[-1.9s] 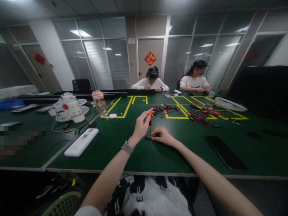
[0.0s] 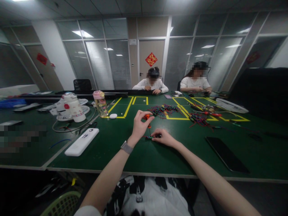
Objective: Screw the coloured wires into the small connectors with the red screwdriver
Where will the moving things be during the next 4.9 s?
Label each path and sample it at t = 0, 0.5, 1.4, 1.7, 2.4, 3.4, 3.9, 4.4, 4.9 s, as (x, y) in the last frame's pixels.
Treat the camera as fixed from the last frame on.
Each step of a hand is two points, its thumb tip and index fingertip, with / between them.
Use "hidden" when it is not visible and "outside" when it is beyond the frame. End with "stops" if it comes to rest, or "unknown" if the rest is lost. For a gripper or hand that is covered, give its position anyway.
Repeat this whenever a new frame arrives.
red-handled screwdriver: (149, 124) (150, 124) (148, 123) (143, 121) (140, 125) (140, 125) (142, 122) stops
left hand: (153, 117)/(153, 114) (151, 116)/(153, 111) (149, 116)/(147, 108) (140, 113)/(137, 108) (137, 118)/(133, 114) (138, 117)/(135, 114) (141, 114)/(138, 110) stops
right hand: (152, 139)/(151, 137) (152, 139)/(151, 138) (152, 140)/(151, 137) (152, 139)/(151, 137) (153, 139)/(153, 138) (155, 140)/(153, 139) (157, 134)/(155, 135) (154, 135)/(153, 136) (152, 135)/(152, 136)

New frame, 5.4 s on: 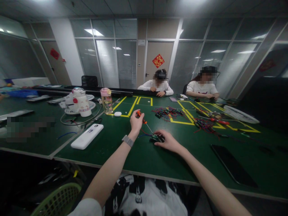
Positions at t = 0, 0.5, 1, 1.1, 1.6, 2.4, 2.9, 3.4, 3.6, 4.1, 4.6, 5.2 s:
small connector with coloured wires: (156, 138) (154, 128) (154, 116) (155, 115) hidden hidden hidden hidden hidden hidden hidden hidden
left hand: (143, 114)/(140, 110) (143, 114)/(140, 110) (145, 115)/(142, 110) (145, 115)/(143, 111) (146, 115)/(143, 110) (147, 115)/(145, 110) stops
right hand: (156, 143)/(154, 135) (156, 130)/(155, 128) (156, 117)/(156, 116) (157, 116)/(157, 115) (172, 110)/(171, 112) (220, 136)/(219, 137) (244, 184)/(237, 169) (252, 183)/(240, 169) (254, 179)/(241, 168) (243, 184)/(242, 168) (236, 178)/(241, 167) (235, 177)/(242, 164)

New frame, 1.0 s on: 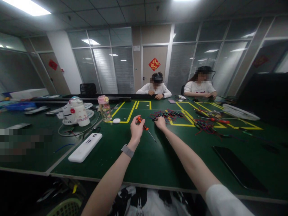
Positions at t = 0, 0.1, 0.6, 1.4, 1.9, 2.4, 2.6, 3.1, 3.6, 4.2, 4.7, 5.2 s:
right hand: (156, 121)/(156, 120) (157, 120)/(157, 119) (171, 113)/(170, 115) (223, 137)/(221, 138) (253, 188)/(244, 171) (262, 186)/(248, 171) (264, 182)/(248, 170) (253, 188)/(249, 170) (244, 181)/(248, 169) (244, 180)/(249, 165) (211, 131)/(209, 131) (197, 126)/(198, 126)

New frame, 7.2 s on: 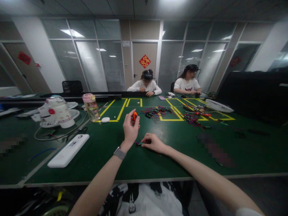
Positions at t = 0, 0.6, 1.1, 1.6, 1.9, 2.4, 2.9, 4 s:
left hand: (139, 117)/(136, 110) (144, 121)/(142, 113) (144, 121)/(143, 114) (145, 122)/(144, 115) stops
right hand: (142, 147)/(141, 144) (143, 146)/(141, 144) (143, 145)/(141, 144) (143, 146)/(141, 143) (161, 142)/(160, 134) (197, 151)/(205, 145) (199, 152)/(206, 149) (198, 152)/(208, 149)

